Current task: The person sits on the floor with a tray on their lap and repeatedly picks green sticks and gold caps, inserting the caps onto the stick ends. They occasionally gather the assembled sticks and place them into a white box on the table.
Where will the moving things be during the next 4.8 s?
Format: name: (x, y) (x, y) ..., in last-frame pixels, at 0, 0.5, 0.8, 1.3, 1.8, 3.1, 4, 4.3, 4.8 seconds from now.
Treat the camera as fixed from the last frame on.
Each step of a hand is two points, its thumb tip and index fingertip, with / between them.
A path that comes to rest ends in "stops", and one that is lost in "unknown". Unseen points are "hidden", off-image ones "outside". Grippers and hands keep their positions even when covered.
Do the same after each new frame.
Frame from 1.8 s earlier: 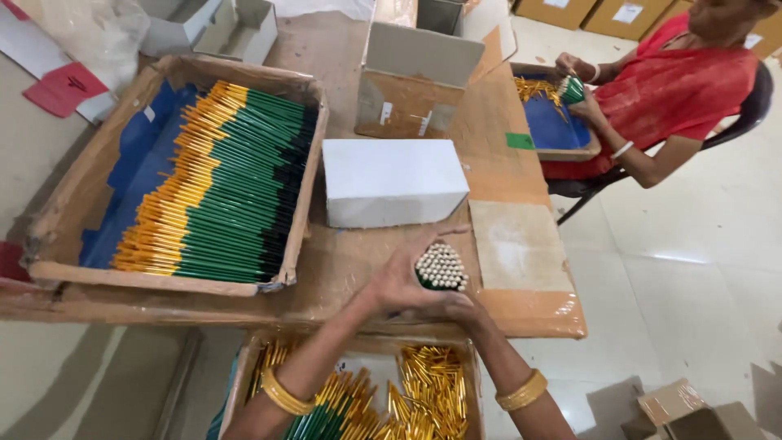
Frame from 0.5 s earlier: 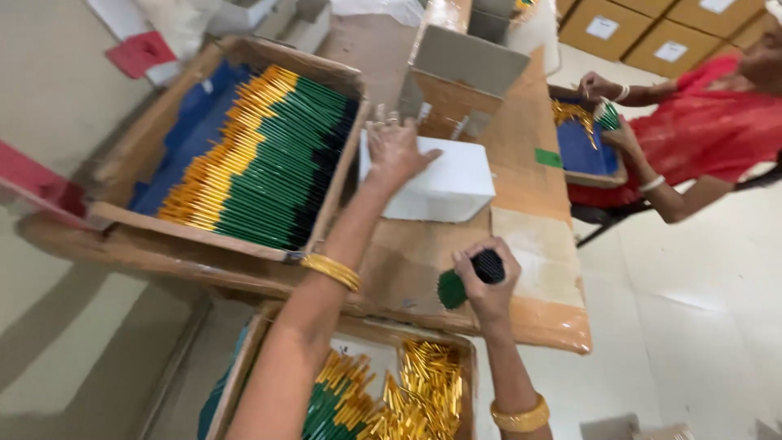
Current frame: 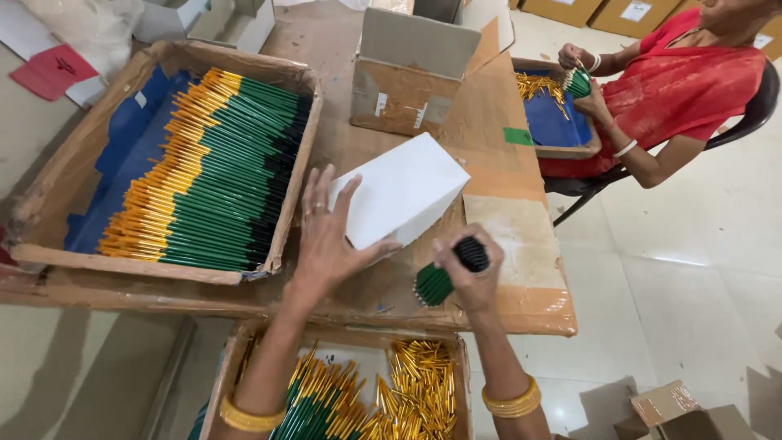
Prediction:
bundle of green sticks: (450, 271) (462, 258) (463, 192) (381, 142) (373, 147) (498, 172) (529, 176) (544, 252) (374, 404)
white cardboard box: (398, 193) (388, 155) (360, 87) (215, 105) (243, 120) (407, 134) (385, 169) (383, 180) (383, 180)
left hand: (397, 249)/(353, 175) (354, 202)/(311, 168) (294, 171)/(268, 133) (254, 170)/(208, 166) (197, 165)/(212, 145) (339, 161)/(311, 125) (375, 202)/(345, 154) (385, 230)/(348, 185) (385, 412)/(408, 412)
right hand: (437, 246)/(451, 249) (459, 229)/(470, 233) (477, 156)/(491, 160) (377, 115)/(391, 117) (367, 121)/(380, 122) (520, 132)/(530, 142) (534, 146)/(544, 155) (551, 224)/(562, 233) outside/(371, 439)

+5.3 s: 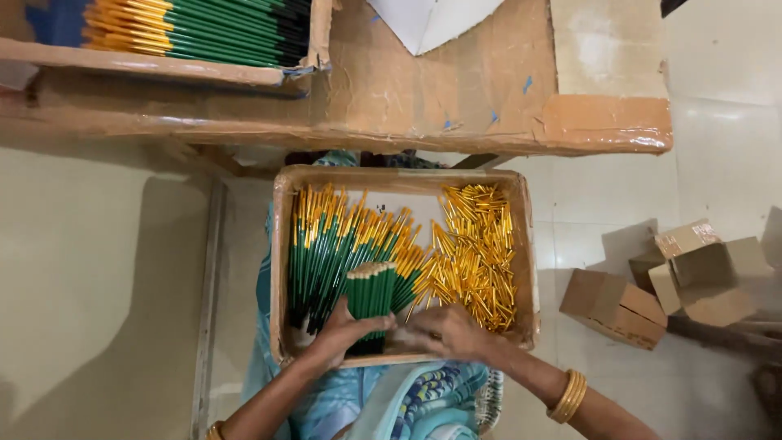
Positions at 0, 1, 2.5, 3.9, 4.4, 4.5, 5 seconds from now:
bundle of green sticks: (369, 303) (344, 281) (332, 300) (366, 307) (343, 293) (344, 292) (345, 287)
left hand: (387, 318)/(385, 305) (370, 298)/(366, 287) (356, 316)/(353, 305) (374, 327)/(370, 301) (362, 314)/(359, 300) (366, 314)/(364, 303) (369, 309)/(371, 292)
right hand: (414, 344)/(417, 329) (441, 250)/(440, 242) (424, 238)/(425, 229) (418, 273)/(417, 278) (437, 254)/(432, 241) (439, 254)/(435, 241) (449, 249)/(447, 243)

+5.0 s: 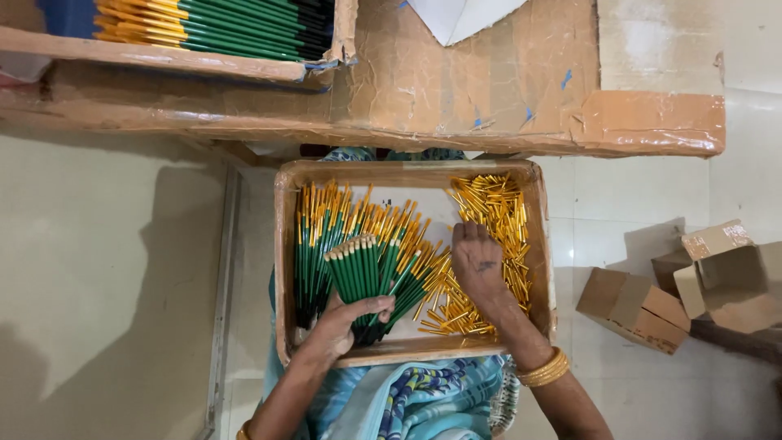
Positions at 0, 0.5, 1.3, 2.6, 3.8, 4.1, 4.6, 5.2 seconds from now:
bundle of green sticks: (360, 281) (371, 283) (365, 293) (377, 284) (366, 276) (368, 276) (353, 292) (367, 278)
left hand: (386, 304)/(387, 286) (398, 308)/(402, 292) (385, 308)/(377, 288) (401, 300)/(390, 283) (393, 295)/(395, 285) (400, 297)/(397, 283) (376, 309)/(370, 303) (392, 299)/(386, 281)
right hand: (465, 241)/(463, 234) (461, 242)/(455, 244) (450, 221)/(464, 219) (444, 250)/(444, 254) (453, 238)/(446, 236) (438, 250)/(436, 252) (467, 215)/(461, 203) (452, 208)/(450, 206)

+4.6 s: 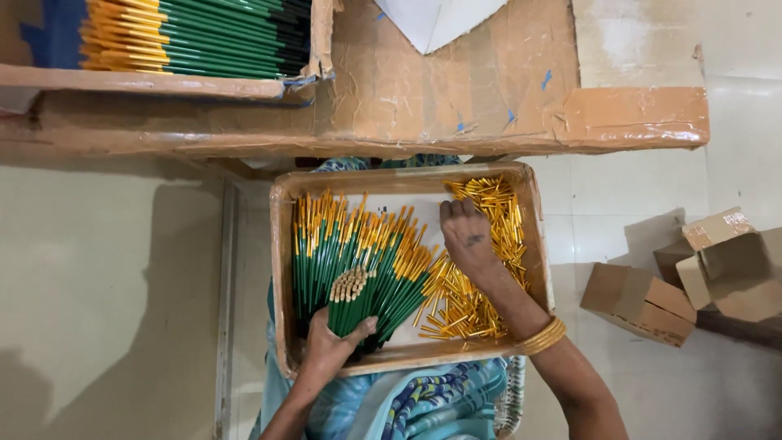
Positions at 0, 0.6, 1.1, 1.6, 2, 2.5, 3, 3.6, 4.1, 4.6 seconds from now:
bundle of green sticks: (349, 304) (363, 290) (363, 290) (382, 315) (345, 302) (346, 300) (356, 295) (367, 311) (349, 292) (364, 291)
left hand: (373, 320)/(367, 314) (388, 310)/(381, 292) (392, 307)/(390, 297) (380, 328)/(376, 301) (369, 321)/(362, 315) (370, 317)/(366, 308) (384, 313)/(385, 301) (380, 326)/(370, 303) (375, 316)/(370, 307) (391, 311)/(390, 297)
right hand: (458, 223)/(452, 211) (442, 217)/(440, 215) (446, 243)/(439, 248) (423, 262)/(421, 268) (474, 226)/(472, 221) (459, 222)/(460, 216) (443, 247)/(437, 251) (425, 257)/(426, 260) (442, 220)/(445, 219) (443, 251)/(436, 257)

